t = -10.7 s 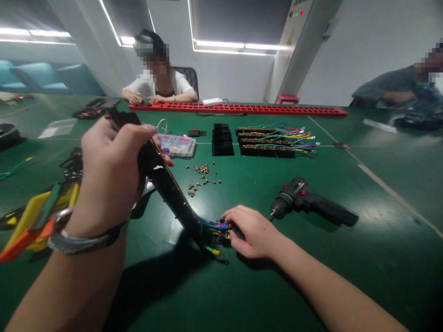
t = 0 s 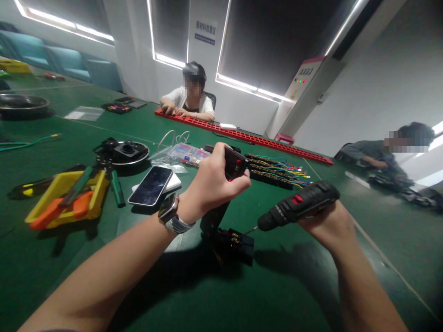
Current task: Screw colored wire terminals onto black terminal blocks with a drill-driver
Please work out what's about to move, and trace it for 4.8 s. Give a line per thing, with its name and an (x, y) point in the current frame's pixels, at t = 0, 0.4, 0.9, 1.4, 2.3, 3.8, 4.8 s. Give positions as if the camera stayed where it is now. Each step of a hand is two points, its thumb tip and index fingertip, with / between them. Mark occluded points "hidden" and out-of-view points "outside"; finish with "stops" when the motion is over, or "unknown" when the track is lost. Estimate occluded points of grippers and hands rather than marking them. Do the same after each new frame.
black and red cordless drill-driver: (305, 205) (301, 206) (300, 209) (279, 203) (285, 208) (286, 220) (271, 222)
long black strip with brass rails and colored wires: (220, 198) (218, 200) (218, 200) (221, 200) (221, 202) (212, 187) (168, 211)
black terminal block: (239, 245) (239, 245) (239, 245) (239, 245) (239, 245) (226, 263) (222, 254)
left hand: (246, 173)/(234, 159) (246, 174)/(235, 159) (247, 174)/(235, 159) (248, 175)/(237, 160) (249, 176)/(237, 161) (230, 156)/(222, 149) (221, 267)/(231, 242)
right hand: (297, 211)/(306, 207) (295, 211)/(303, 207) (298, 202)/(302, 191) (282, 193)/(284, 188) (291, 198)/(290, 195) (287, 205)/(285, 203) (284, 212)/(281, 207)

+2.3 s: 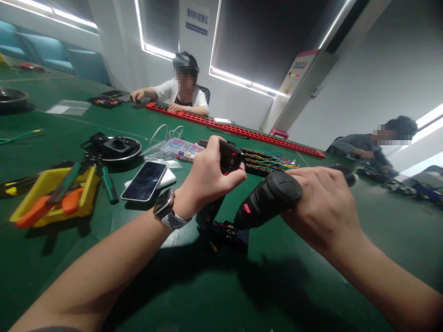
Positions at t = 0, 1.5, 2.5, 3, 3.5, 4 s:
black and red cordless drill-driver: (277, 197) (278, 209) (264, 210) (292, 234) (290, 236) (288, 228)
long black strip with brass rails and colored wires: (215, 194) (207, 180) (163, 205) stops
black terminal block: (234, 238) (223, 254) (219, 247) (227, 246) (231, 251) (231, 254)
left hand: (242, 168)/(230, 152) (224, 149)/(216, 142) (217, 257)/(227, 234) (224, 266)/(225, 234) (225, 269)/(226, 238) (221, 272)/(230, 243)
right hand: (283, 187)/(282, 185) (279, 194)/(277, 192) (276, 200)/(273, 196) (294, 233)/(292, 228) (298, 233)/(295, 235) (287, 221)/(287, 222)

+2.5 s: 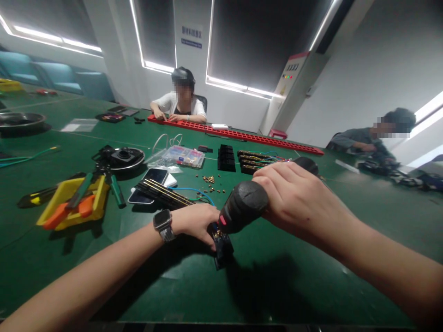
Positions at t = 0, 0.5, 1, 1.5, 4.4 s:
black and red cordless drill-driver: (249, 201) (276, 221) (274, 223) (273, 216) hidden
long black strip with brass rails and colored wires: (170, 200) (170, 200) (170, 200) (170, 200) (135, 243)
black terminal block: (221, 246) (228, 245) (231, 251) (230, 253) (230, 231)
left hand: (217, 251)/(225, 229) (223, 259)/(224, 230) (224, 262)/(225, 234) (221, 264)/(228, 238) (224, 241)/(221, 229)
right hand: (258, 192)/(257, 188) (277, 220)/(276, 216) (280, 219)/(279, 221) (273, 211)/(271, 211) unknown

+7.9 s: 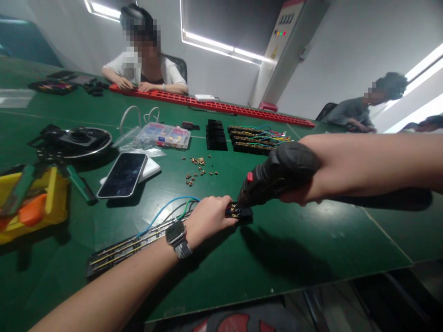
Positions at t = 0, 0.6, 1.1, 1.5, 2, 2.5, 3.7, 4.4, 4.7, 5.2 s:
black and red cordless drill-driver: (294, 175) (313, 182) (314, 186) (315, 188) (289, 191) (287, 189) stops
left hand: (235, 219)/(230, 208) (234, 219)/(228, 208) (235, 223)/(233, 206) (230, 213)/(237, 208) (229, 218)/(237, 214) (229, 217)/(235, 214) (191, 187)/(190, 186) (224, 205)/(227, 202) (227, 227)/(232, 222) (229, 222)/(236, 217)
right hand: (290, 199)/(274, 190) (302, 206)/(318, 210) unknown

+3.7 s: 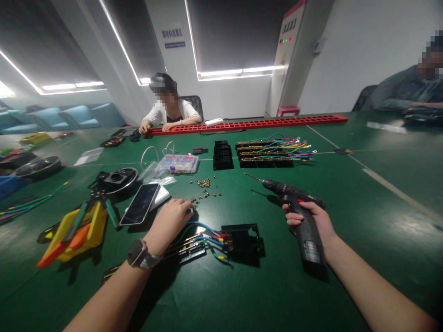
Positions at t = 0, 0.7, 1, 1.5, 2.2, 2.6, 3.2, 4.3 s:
black and red cordless drill-driver: (299, 209) (298, 208) (298, 208) (298, 209) (297, 210) (296, 210) (269, 220) (250, 213)
long black strip with brass rails and colored wires: (161, 259) (161, 259) (161, 259) (161, 259) (161, 259) (161, 259) (161, 259) (147, 276)
black terminal block: (242, 240) (242, 240) (242, 240) (242, 240) (242, 240) (242, 240) (239, 241) (234, 231)
left hand: (192, 212)/(193, 210) (212, 233)/(217, 230) (219, 258)/(224, 252) (222, 251)/(229, 247) (221, 250)/(228, 245) (218, 247)/(228, 243) (224, 245)/(223, 241) (217, 237)/(220, 237)
right hand: (298, 204)/(285, 200) (296, 205)/(285, 200) (296, 205)/(282, 200) (296, 205)/(283, 200) (295, 205)/(284, 200) (295, 205)/(283, 201) (273, 223)/(251, 223) (249, 209)/(238, 211)

